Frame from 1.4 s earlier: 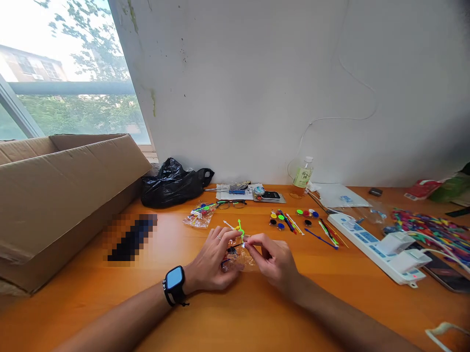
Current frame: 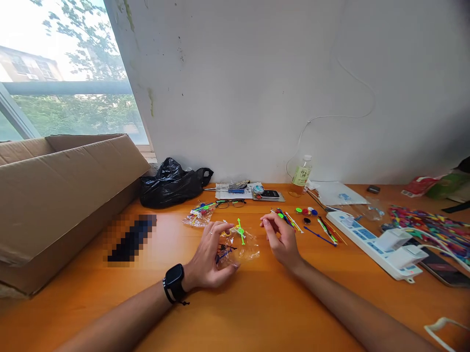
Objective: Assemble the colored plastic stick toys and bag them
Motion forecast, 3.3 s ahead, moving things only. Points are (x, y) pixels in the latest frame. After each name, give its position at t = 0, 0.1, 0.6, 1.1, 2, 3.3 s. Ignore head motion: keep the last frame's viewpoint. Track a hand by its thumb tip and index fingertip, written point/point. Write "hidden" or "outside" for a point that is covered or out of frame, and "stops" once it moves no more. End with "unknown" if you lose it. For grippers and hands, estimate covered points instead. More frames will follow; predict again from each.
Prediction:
clear plastic bag: (236, 252) (236, 252) (233, 249) (235, 248) (233, 238) (233, 248)
green stick toy with disc: (241, 232) (241, 232) (241, 231) (247, 224) (263, 204) (230, 244)
left hand: (235, 263)/(235, 228) (236, 263)/(234, 227) (235, 260)/(234, 228) (234, 259)/(233, 228) (232, 249)/(230, 225) (238, 254)/(240, 232)
right hand: (264, 221)/(261, 225) (254, 226)/(258, 232) (246, 241)/(251, 249) (256, 224)/(261, 235) (280, 205)/(279, 211) (244, 242)/(243, 249)

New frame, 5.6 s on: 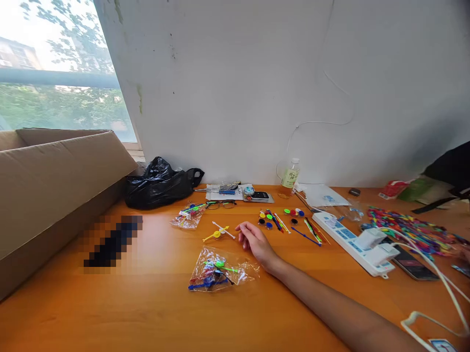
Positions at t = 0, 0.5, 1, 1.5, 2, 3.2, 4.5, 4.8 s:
clear plastic bag: (220, 271) (220, 271) (220, 271) (220, 271) (227, 279) (218, 248) (222, 259) (222, 263)
green stick toy with disc: (219, 264) (219, 264) hidden hidden hidden (210, 252) (214, 256) (213, 260)
white stick toy with disc: (222, 231) (222, 231) (222, 231) (223, 231) (222, 232) (231, 237) hidden hidden
right hand: (240, 225)/(238, 234) (235, 230)/(235, 227) (230, 234)/(227, 219) (232, 239)/(226, 230) (232, 241)/(221, 237) (240, 233)/(241, 239) (242, 233)/(236, 227) (234, 250)/(218, 236)

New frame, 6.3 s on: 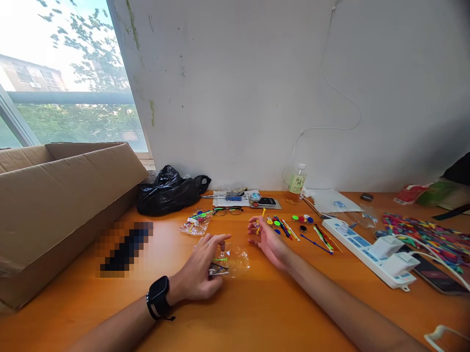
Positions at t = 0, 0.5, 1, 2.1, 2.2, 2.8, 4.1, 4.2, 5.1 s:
clear plastic bag: (228, 262) (221, 251) (222, 255) (222, 260) (220, 248) (216, 247) (237, 255) (241, 256) (231, 251)
green stick toy with disc: (220, 261) hidden hidden hidden hidden (207, 251) (232, 259) (236, 259) (224, 257)
white stick toy with disc: hidden hidden hidden hidden hidden hidden (246, 257) (245, 257) (235, 256)
yellow stick toy with disc: (261, 223) (253, 233) (227, 248) (218, 254) (214, 246) (215, 246) (225, 254) (228, 253) (223, 247)
left hand: (216, 275)/(230, 241) (214, 262)/(221, 231) (217, 268)/(226, 235) (218, 274)/(230, 241) (214, 258)/(218, 230) (220, 255)/(215, 229) (235, 237)/(234, 244) (235, 236)/(234, 245) (226, 230)/(227, 240)
right hand: (258, 215)/(252, 223) (248, 227)/(247, 227) (236, 254)/(238, 246) (236, 261)/(226, 256) (241, 249)/(240, 242) (231, 253)/(234, 246) (240, 240)/(241, 237) (242, 236)/(242, 236) (239, 241)/(239, 247)

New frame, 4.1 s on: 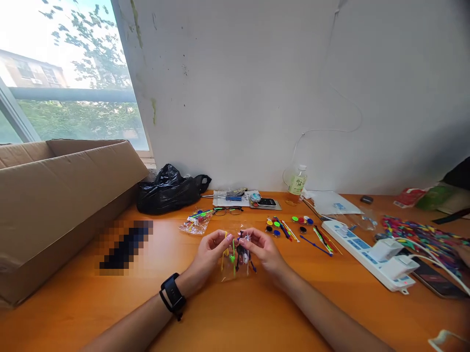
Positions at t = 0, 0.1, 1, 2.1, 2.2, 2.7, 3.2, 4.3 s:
clear plastic bag: (237, 255) (241, 256) (231, 251) (236, 262) (235, 263) (240, 266) (239, 267) (237, 258)
green stick toy with disc: (232, 259) (236, 259) (223, 257) (232, 267) (231, 268) (237, 271) (236, 269) (234, 260)
white stick toy with disc: (246, 257) (245, 257) (235, 256) (245, 268) (243, 268) (249, 269) (247, 267) (244, 259)
left hand: (236, 237)/(234, 244) (235, 235)/(234, 244) (226, 230)/(227, 239) (232, 237)/(232, 239) (230, 234)/(231, 243) (230, 232)/(230, 241) (231, 235)/(229, 242) (223, 236)/(224, 238)
right hand: (240, 240)/(241, 237) (242, 236)/(242, 236) (239, 241)/(239, 247) (246, 233)/(246, 241) (247, 232)/(246, 240) (248, 231)/(246, 241) (245, 234)/(246, 237) (253, 235)/(248, 240)

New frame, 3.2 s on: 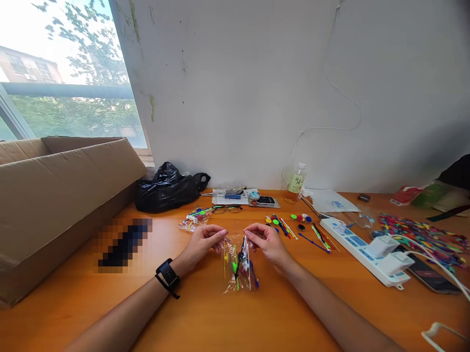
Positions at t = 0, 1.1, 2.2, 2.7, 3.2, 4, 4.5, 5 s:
clear plastic bag: (239, 264) (237, 255) (235, 262) (236, 249) (232, 249) (226, 239) (203, 216) (191, 214)
green stick toy with disc: (235, 266) (234, 257) (232, 264) (231, 252) (229, 251) (227, 229) hidden hidden
white stick toy with disc: (246, 264) (243, 256) hidden (242, 253) hidden hidden hidden hidden
yellow stick toy with disc: (227, 257) (226, 249) hidden (225, 243) (222, 242) (219, 228) hidden hidden
left hand: (231, 232)/(228, 239) (222, 234)/(224, 235) (240, 247)/(230, 254) (230, 231)/(230, 245) (229, 231)/(226, 240) (225, 231)/(219, 224) (202, 217)/(195, 205) (198, 222)/(189, 206)
right hand: (244, 231)/(246, 234) (253, 232)/(247, 237) (234, 251)/(239, 248) (244, 234)/(247, 242) (245, 235)/(249, 238) (236, 271)/(233, 273) stops

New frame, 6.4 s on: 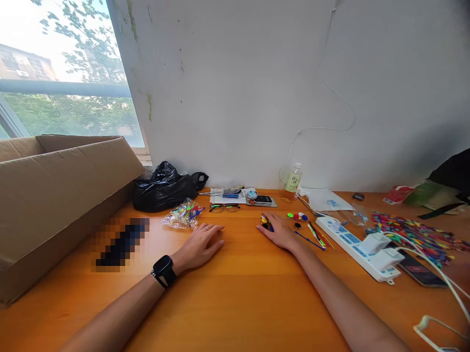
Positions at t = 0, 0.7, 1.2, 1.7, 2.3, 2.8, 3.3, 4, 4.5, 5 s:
yellow plastic disc: (264, 220) (223, 272) (221, 276) stops
green plastic disc: (257, 235) (229, 264) (228, 268) stops
black plastic disc: (265, 226) (232, 278) stops
white plastic disc: hidden (215, 270) (211, 273) (211, 273) (211, 273) (211, 273) (211, 273) (212, 274) (209, 268) (208, 262)
red plastic disc: hidden (221, 262) hidden hidden hidden (219, 251) (217, 241) stops
blue plastic stick: hidden (238, 261) (234, 260) (235, 258) (242, 238) stops
black plastic stick: hidden hidden hidden (244, 265) (244, 265) (236, 263) (239, 258) (249, 235) (245, 232) (245, 232)
white plastic stick: (286, 227) (286, 227) (286, 227) (286, 227) (286, 227) (286, 227) (243, 255) (253, 234) stops
left hand: (222, 241)/(226, 233) (220, 233)/(226, 232) (232, 268)/(227, 266) (230, 262)/(227, 262) (216, 244)/(220, 250) (226, 256)/(225, 255) (224, 249)/(224, 247) (219, 282)/(216, 264) (212, 272)/(213, 270) (218, 251)/(217, 251)
right hand: (259, 224)/(260, 215) (227, 272)/(217, 250) (241, 269)/(243, 263) (245, 262)/(245, 262) (254, 242)/(255, 244) (249, 266)/(248, 262) (248, 257)/(249, 260) (257, 235)/(257, 234) (240, 264)/(241, 261) (246, 260)/(244, 261)

